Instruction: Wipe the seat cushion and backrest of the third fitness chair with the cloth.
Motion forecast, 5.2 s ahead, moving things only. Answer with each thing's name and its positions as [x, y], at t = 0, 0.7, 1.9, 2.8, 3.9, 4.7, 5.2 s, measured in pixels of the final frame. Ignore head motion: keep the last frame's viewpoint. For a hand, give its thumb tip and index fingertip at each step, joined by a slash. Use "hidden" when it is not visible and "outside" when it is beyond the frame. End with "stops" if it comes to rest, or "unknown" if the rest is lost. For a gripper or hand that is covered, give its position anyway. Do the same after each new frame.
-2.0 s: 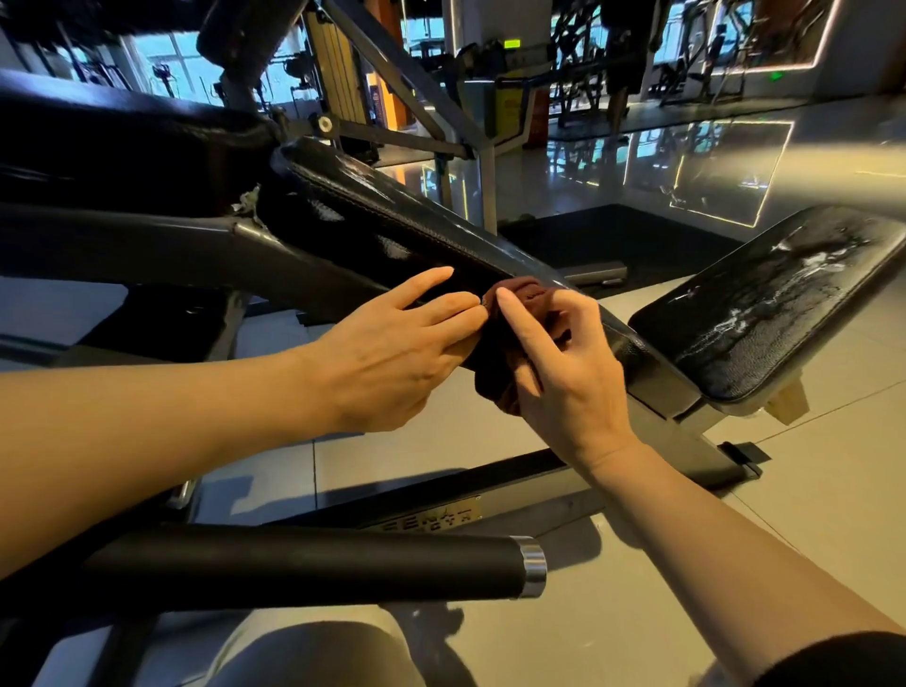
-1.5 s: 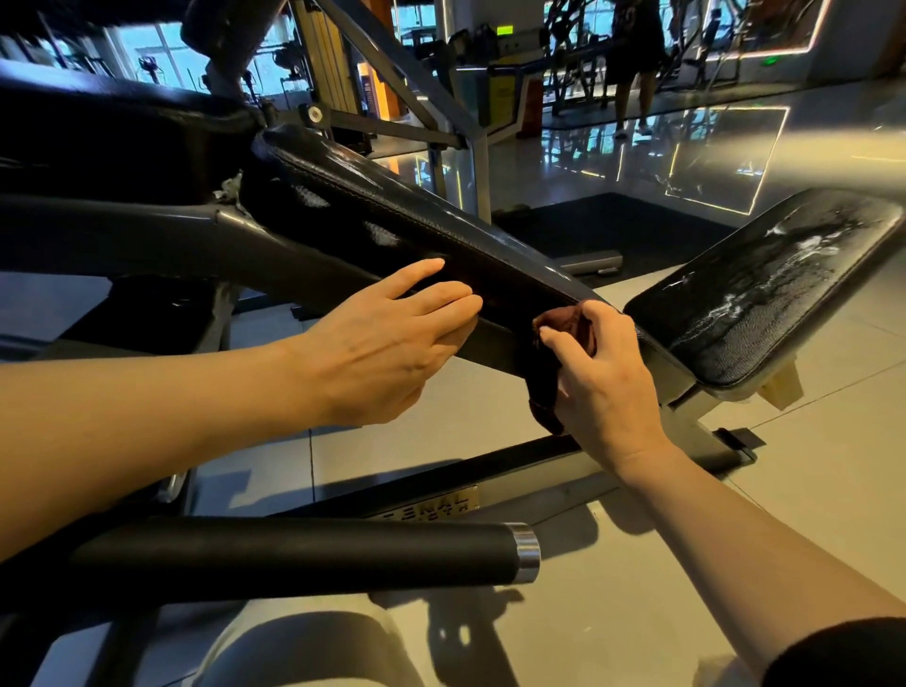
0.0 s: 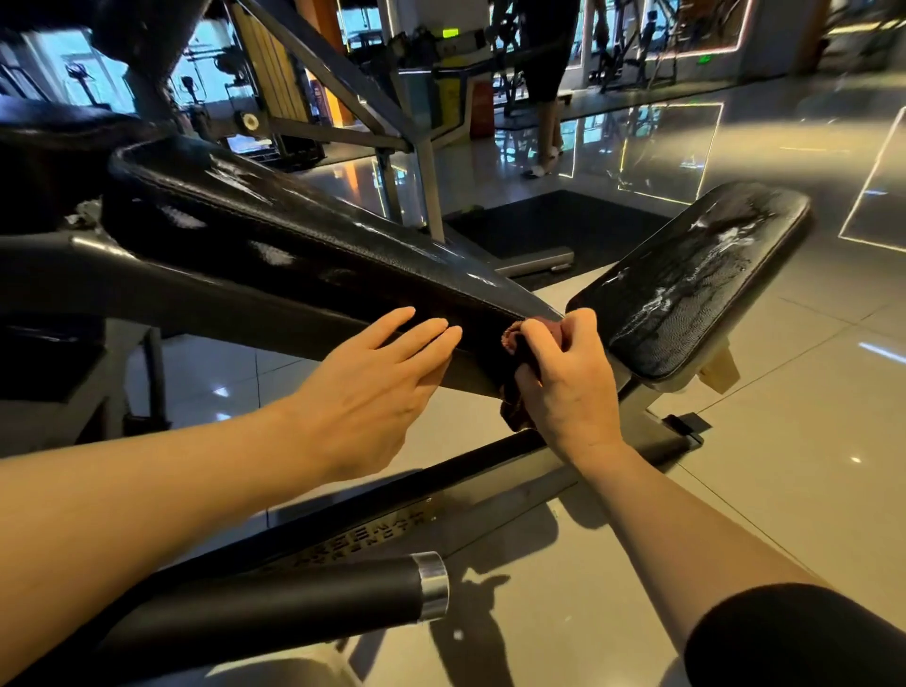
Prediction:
dark red cloth: [524, 357] [517, 341] [436, 334] [512, 349] [267, 281] [260, 232] [269, 232]
left hand: [425, 417]/[462, 345] [428, 423]/[466, 352] [334, 416]/[376, 326] [388, 424]/[438, 355] [227, 390]/[263, 290] [137, 388]/[159, 257] [148, 381]/[170, 249]
right hand: [528, 362]/[530, 333] [521, 366]/[514, 333] [441, 359]/[426, 315] [511, 383]/[508, 340] [264, 291]/[258, 229] [274, 311]/[234, 250] [263, 312]/[209, 253]

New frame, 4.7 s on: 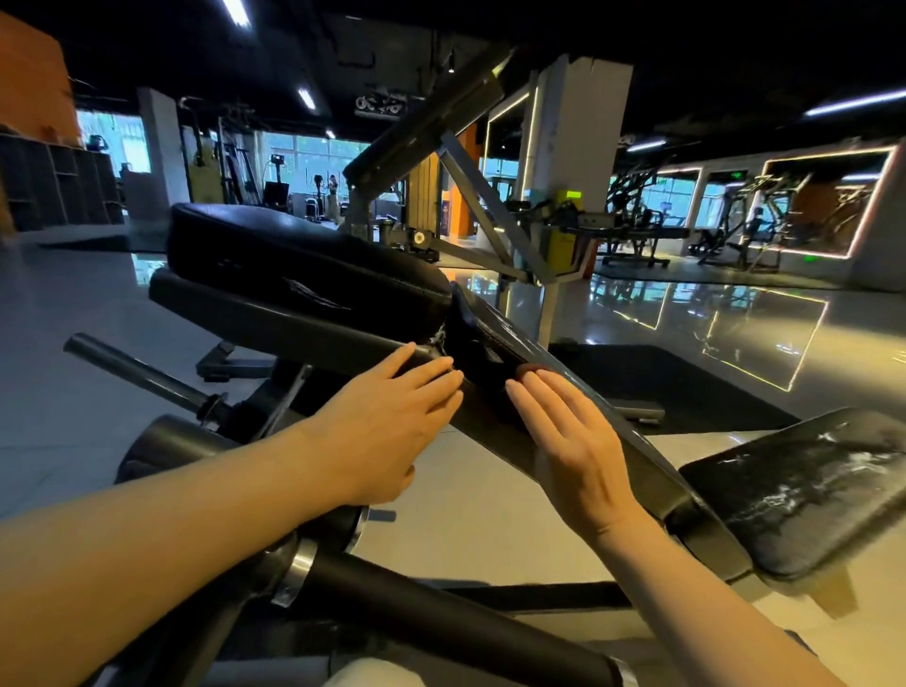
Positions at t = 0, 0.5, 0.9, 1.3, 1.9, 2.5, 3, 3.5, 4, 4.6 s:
dark red cloth: [529, 374] [534, 375] [519, 355] [520, 367] [504, 342] [467, 326] [500, 411] [509, 401] [475, 345] [450, 354]
left hand: [435, 455]/[478, 378] [445, 453]/[488, 375] [443, 456]/[482, 385] [441, 454]/[483, 379] [434, 450]/[469, 382] [427, 439]/[463, 372] [406, 461]/[426, 404] [403, 466]/[425, 410] [409, 445]/[426, 389] [409, 444]/[421, 392]
right hand: [516, 425]/[513, 382] [507, 423]/[496, 379] [482, 401]/[469, 354] [501, 421]/[484, 374] [466, 399]/[458, 348] [446, 397]/[450, 336] [500, 448]/[485, 410] [504, 454]/[479, 399] [467, 412]/[453, 358] [458, 401]/[441, 345]

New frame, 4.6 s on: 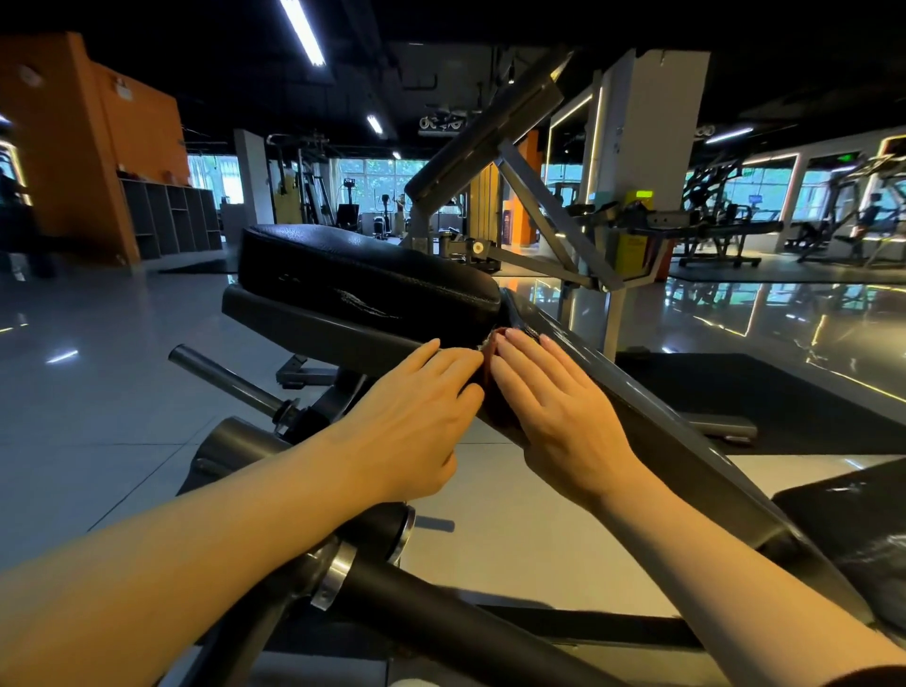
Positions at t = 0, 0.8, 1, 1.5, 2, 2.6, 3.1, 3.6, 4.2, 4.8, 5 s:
dark red cloth: [498, 363] [504, 336] [511, 338] [513, 337] [558, 383] [551, 383] [547, 383] [556, 393] [578, 408] [678, 470] [650, 433]
left hand: [456, 453]/[468, 401] [478, 440]/[489, 386] [475, 446]/[487, 393] [483, 440]/[500, 380] [488, 436]/[508, 384] [461, 471]/[477, 421] [456, 479]/[493, 417] [442, 490]/[511, 416] [455, 503]/[528, 434] [578, 525]/[634, 472] [550, 534]/[604, 470]
right hand: [508, 411]/[489, 353] [479, 391]/[489, 335] [492, 403]/[494, 349] [504, 397]/[501, 338] [556, 433]/[540, 386] [564, 433]/[535, 392] [562, 433]/[532, 397] [573, 446]/[550, 409] [590, 466]/[574, 416] [670, 499]/[676, 455] [648, 486]/[644, 428]

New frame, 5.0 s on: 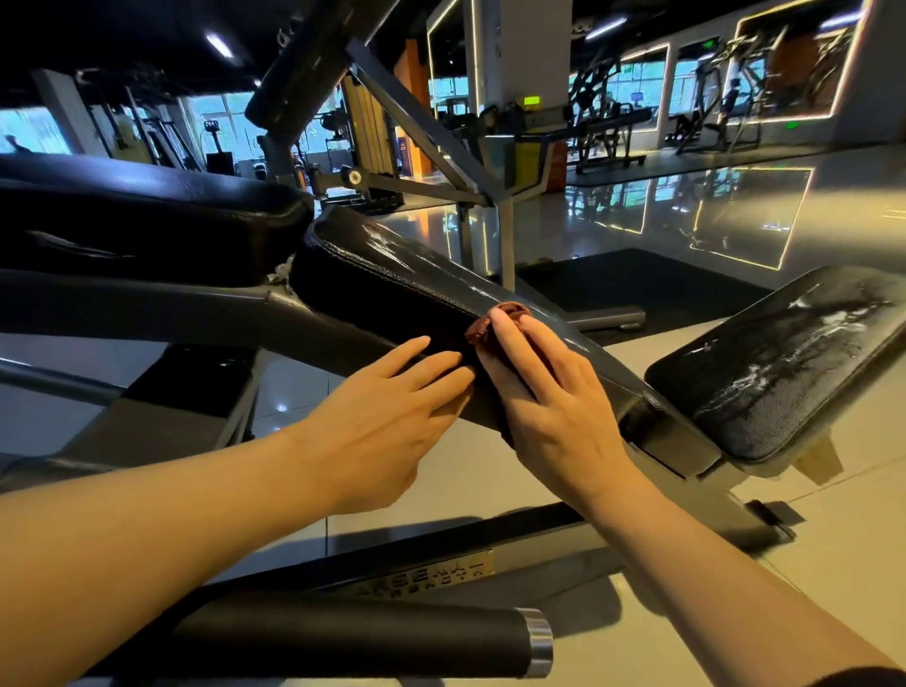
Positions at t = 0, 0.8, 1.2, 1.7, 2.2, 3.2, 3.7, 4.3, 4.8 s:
dark red cloth: [495, 337] [531, 373] [551, 364] [568, 392] [578, 389] [584, 389] [253, 285] [153, 231] [115, 272]
left hand: [409, 467]/[457, 387] [408, 481]/[450, 396] [450, 460]/[493, 383] [409, 475]/[452, 393] [517, 483]/[563, 421] [483, 470]/[526, 398] [133, 466]/[129, 350] [24, 406]/outside outside
right hand: [504, 392]/[485, 333] [513, 400]/[528, 352] [530, 377]/[550, 336] [571, 395]/[571, 372] [584, 418]/[572, 396] [570, 431]/[575, 389] [294, 344]/[239, 300] [162, 348]/[107, 319] [183, 354]/[71, 322]

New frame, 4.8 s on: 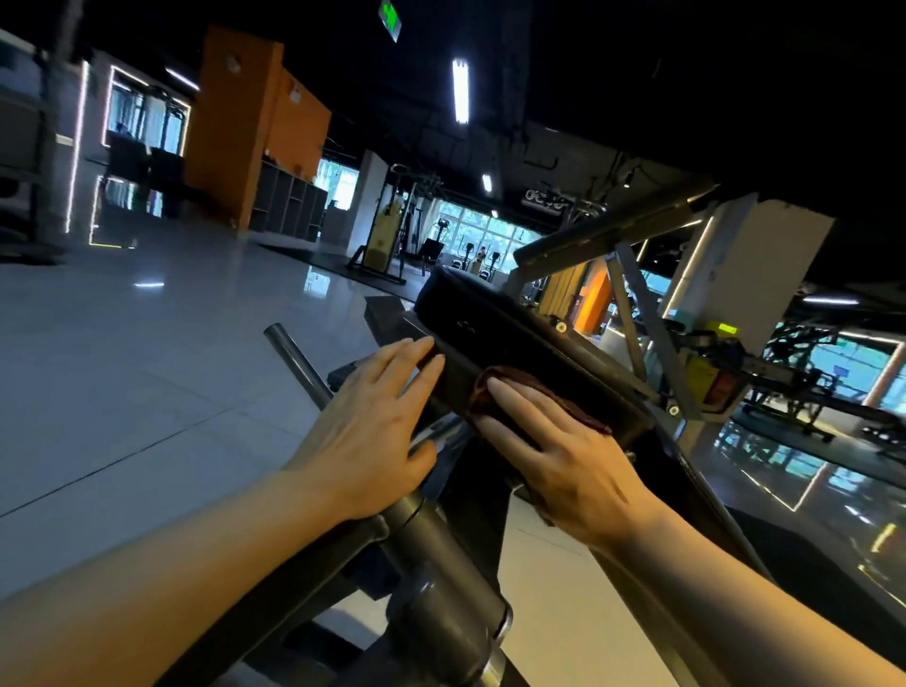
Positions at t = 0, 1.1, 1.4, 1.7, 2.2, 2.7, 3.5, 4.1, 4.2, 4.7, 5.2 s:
dark red cloth: [524, 397] [434, 376] [434, 350] [441, 347] [443, 335] [485, 358] [467, 340] [590, 431] [586, 430] [582, 426] [486, 349]
left hand: [441, 435]/[437, 348] [439, 434]/[406, 317] [439, 434]/[397, 309] [436, 433]/[392, 308] [436, 436]/[418, 321] [433, 434]/[424, 330] [442, 437]/[434, 332] [461, 469]/[494, 398] [459, 468]/[493, 392] [456, 472]/[477, 383] [464, 448]/[453, 342]
right hand: [521, 471]/[485, 415] [449, 417]/[422, 357] [450, 384]/[427, 317] [449, 364]/[427, 289] [456, 377]/[443, 343] [500, 408]/[486, 373] [477, 384]/[458, 343] [604, 516]/[585, 438] [603, 501]/[586, 432] [593, 500]/[577, 429] [499, 392]/[478, 351]

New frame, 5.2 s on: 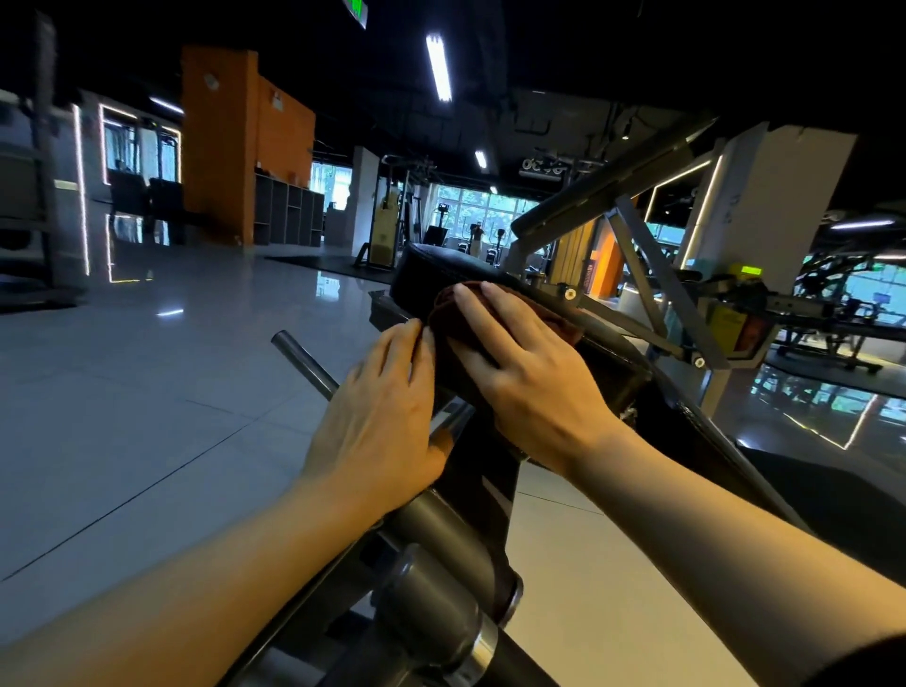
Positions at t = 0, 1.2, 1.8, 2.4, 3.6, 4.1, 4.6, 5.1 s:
dark red cloth: [467, 323] [571, 380] [725, 435] [749, 471] [732, 408] [723, 415] [700, 389] [699, 382]
left hand: [459, 427]/[432, 321] [445, 424]/[496, 350] [620, 506]/[671, 423] [715, 552]/[719, 447] [786, 504]/[734, 446] [799, 518]/[736, 451] [795, 515]/[743, 456] [794, 519]/[761, 477]
right hand: [486, 365]/[460, 327] [597, 450]/[565, 384] [759, 491]/[713, 448] [755, 449]/[724, 416] [735, 436]/[713, 396] [730, 439]/[695, 401] [704, 409]/[679, 379] [701, 401]/[676, 379]

